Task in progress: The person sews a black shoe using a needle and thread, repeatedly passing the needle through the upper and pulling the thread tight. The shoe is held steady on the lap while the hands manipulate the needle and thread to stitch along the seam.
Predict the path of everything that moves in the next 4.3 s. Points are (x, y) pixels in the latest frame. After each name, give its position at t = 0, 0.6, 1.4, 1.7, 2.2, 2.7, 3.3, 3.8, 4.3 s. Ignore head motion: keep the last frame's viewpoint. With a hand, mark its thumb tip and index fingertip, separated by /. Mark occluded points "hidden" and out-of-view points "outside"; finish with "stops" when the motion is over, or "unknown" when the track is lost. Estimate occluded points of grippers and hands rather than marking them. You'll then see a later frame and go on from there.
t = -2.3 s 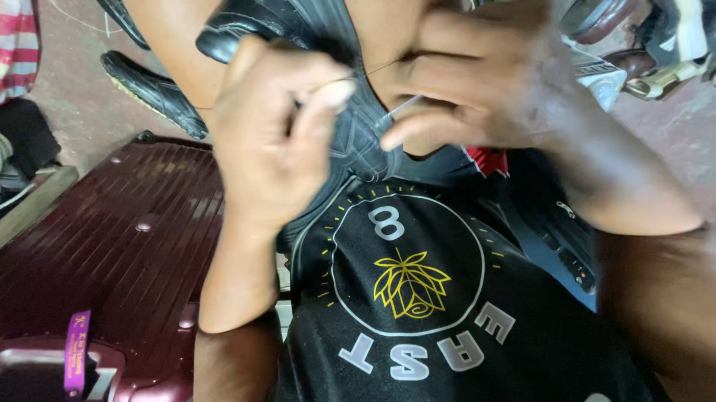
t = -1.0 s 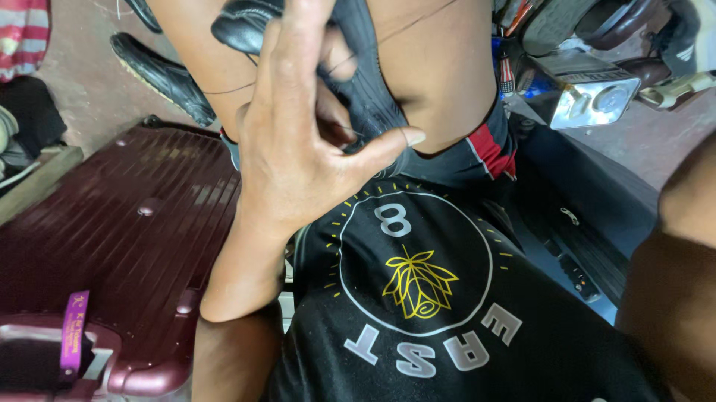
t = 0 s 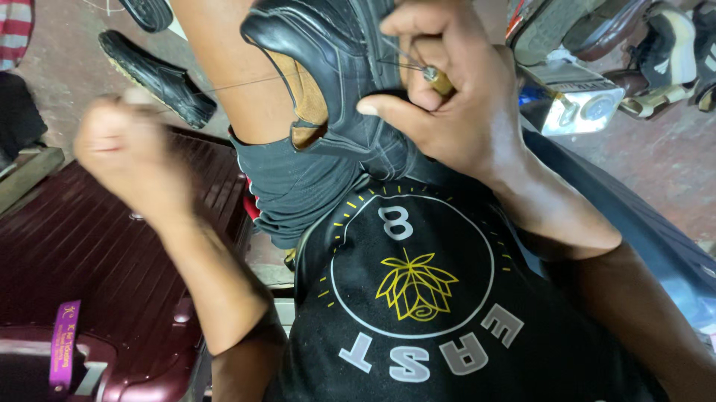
black leather shoe: (341, 78) (352, 82) (319, 70) (361, 71) (364, 67) (362, 74) (362, 81) (371, 90) (363, 87)
brass-handled stitching awl: (434, 76) (441, 68) (376, 66) (410, 74) (463, 85) (396, 48) (430, 66) (447, 65) (396, 59)
black sewing thread: (235, 85) hidden hidden hidden (454, 12) (454, 12) (251, 106) (244, 99) (238, 93)
left hand: (149, 83)/(149, 133) (319, 86)/(298, 106) (322, 99)/(301, 113) (198, 105)/(202, 98) (353, 57)/(334, 90) (358, 66)/(328, 99) (334, 92)/(324, 98) (257, 113)/(276, 119) (331, 78)/(322, 87)
right hand: (370, 101)/(404, 38) (415, 126)/(438, 33) (330, 47)/(362, 72) (509, 1)/(499, 20) (440, 74)/(424, 57) (426, 62)/(410, 46) (411, 78)/(427, 63) (421, 79)/(435, 64) (412, 82)/(439, 62)

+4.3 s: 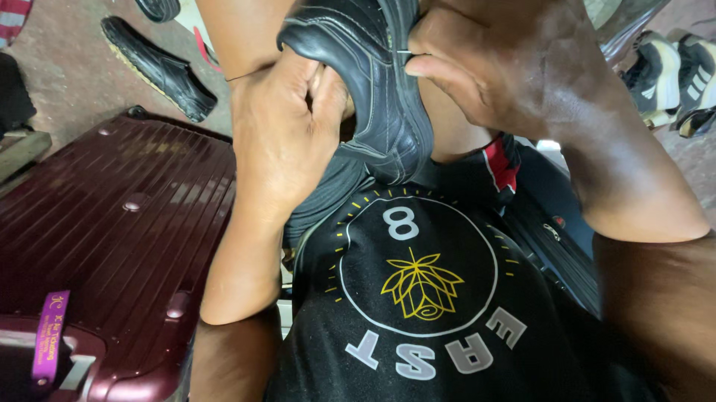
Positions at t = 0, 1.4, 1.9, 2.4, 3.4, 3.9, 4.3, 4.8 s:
black leather shoe: (369, 78) (377, 78) (393, 87) (394, 83) (404, 69) (404, 54) (406, 51) (405, 67)
brass-handled stitching awl: (405, 51) (437, 50) hidden hidden (441, 50) (438, 42) (466, 46) (500, 51)
black sewing thread: (241, 76) (247, 77) (358, 60) (454, 46) hidden hidden hidden (313, 93)
left hand: (337, 67)/(327, 76) (368, 84)/(337, 94) (388, 66)/(354, 97) (384, 64)/(354, 99) (392, 57)/(373, 80) (399, 52)/(388, 66) (405, 57)/(381, 84) (139, 102)/(148, 113)
right hand: (420, 75)/(448, 56) (453, 102)/(490, 70) (441, 100)/(446, 64) (535, 87)/(525, 67) (468, 58)/(460, 47) (465, 54)/(478, 54) (445, 47)/(465, 32) (462, 48)/(482, 48)

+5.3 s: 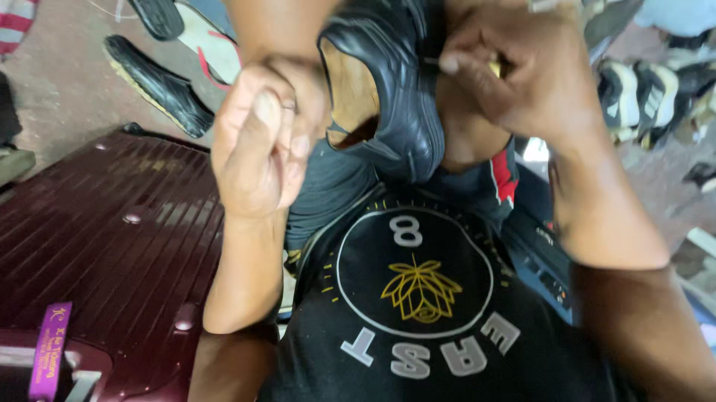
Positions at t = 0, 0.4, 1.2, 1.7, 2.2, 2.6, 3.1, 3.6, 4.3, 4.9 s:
black leather shoe: (392, 84) (403, 83) (422, 61) (422, 68) (416, 76) (416, 74) (444, 19) (457, 60) (453, 63) (437, 70)
brass-handled stitching awl: (481, 67) (473, 68) (505, 55) (487, 59) (452, 58) (484, 56) (551, 82) (539, 101) (563, 77) (591, 48)
black sewing thread: (289, 106) (271, 105) hidden hidden hidden (462, 60) (498, 60) (484, 94) (331, 95) (511, 45)
left hand: (295, 95)/(308, 111) (372, 71)/(366, 81) (370, 57)/(371, 75) (395, 70)/(391, 77) (397, 79)/(390, 89) (392, 78)/(385, 90) (507, 74)/(517, 39) (448, 91)/(458, 39) (478, 122)/(467, 2) (382, 87)/(387, 81)
right hand: (457, 63)/(458, 61) (455, 79)/(470, 71) (468, 60)/(485, 53) (465, 68)/(481, 61) (479, 91)/(484, 57) (477, 59)/(500, 55) (526, 83)/(549, 72) (497, 115)/(512, 104) (575, 75)/(596, 49) (562, 63)/(574, 7)

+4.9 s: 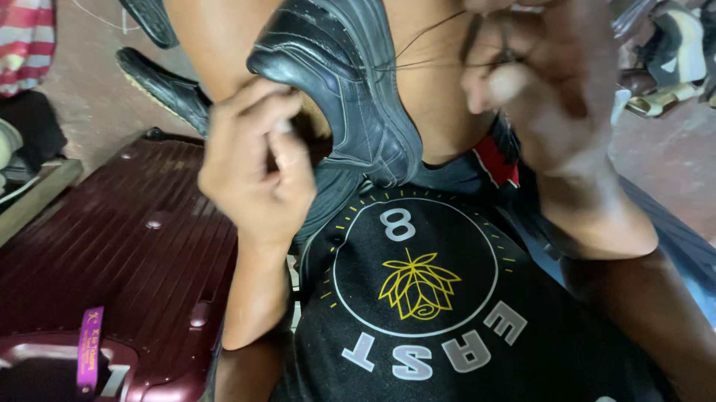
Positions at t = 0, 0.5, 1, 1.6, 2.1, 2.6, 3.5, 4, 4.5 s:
black leather shoe: (347, 87) (339, 84) (344, 85) (344, 88) (337, 83) (350, 79) (357, 64) (361, 64) (360, 54)
brass-handled stitching awl: (506, 56) (424, 75) (474, 109) (483, 46) (405, 45) (533, 72) (454, 53) (400, 38) (389, 26)
black sewing thread: (425, 50) (252, 106) (389, 65) (408, 66) (259, 88) (426, 31) outside outside hidden
left hand: (284, 115)/(288, 109) (159, 110)/(156, 165) (326, 95)/(310, 101) (308, 109)/(298, 113) (279, 119)/(274, 130) (264, 113)/(273, 118) (333, 67)/(327, 68) (350, 69)/(341, 78) (351, 58)/(347, 49)
right hand: (465, 81)/(486, 1) (358, 107)/(393, 34) (405, 146)/(419, 18) (409, 67)/(422, 77) (376, 37)/(391, 59) (480, 32)/(466, 15) (446, 51)/(422, 27) (441, 61)/(416, 30) (402, 28)/(401, 12)

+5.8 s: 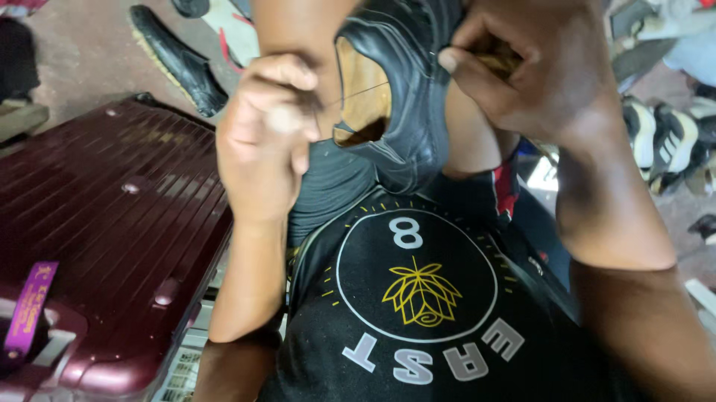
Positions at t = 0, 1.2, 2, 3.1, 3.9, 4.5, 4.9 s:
black leather shoe: (403, 89) (410, 94) (411, 90) (423, 97) (494, 95) (474, 95) (467, 79)
brass-handled stitching awl: (492, 59) (443, 62) (443, 60) (551, 77) hidden hidden hidden
black sewing thread: (358, 93) hidden hidden (475, 77) (494, 71) (361, 73) (351, 76)
left hand: (294, 105)/(300, 111) (374, 83)/(366, 103) (378, 69)/(377, 75) (396, 84)/(391, 94) (487, 56)/(489, 41) (476, 123)/(491, 10) (479, 125)/outside
right hand: (452, 55)/(471, 61) (459, 84)/(481, 76) (456, 98)/(476, 71) (511, 86)/(536, 53) (483, 94)/(516, 49) (468, 63)/(494, 57) unknown

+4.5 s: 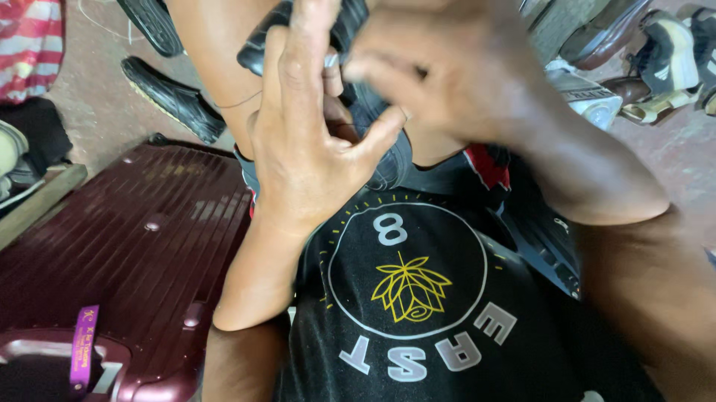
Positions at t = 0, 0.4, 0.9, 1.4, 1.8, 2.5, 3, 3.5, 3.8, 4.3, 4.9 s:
black leather shoe: (358, 95) (340, 81) (335, 88) (327, 87) (334, 94) (333, 89) (316, 86) (338, 99) (340, 83) (328, 59) (329, 58)
brass-handled stitching awl: hidden hidden (486, 44) (407, 69) (422, 67) (469, 41) (350, 33) (477, 35) (468, 62) (375, 42) (358, 36)
black sewing thread: (235, 103) (227, 107) (401, 46) (236, 107) (371, 41) (385, 53) (209, 111) (332, 82) (400, 65) hidden hidden
left hand: (389, 116)/(313, 12) (388, 119)/(299, 4) (288, 108)/(282, 88) (193, 121)/(194, 167) (271, 108)/(267, 105) (294, 106)/(280, 122) (306, 89)/(291, 107) (320, 66)/(305, 77) (318, 58)/(309, 76) (318, 69)/(315, 65) (325, 74)/(316, 65)

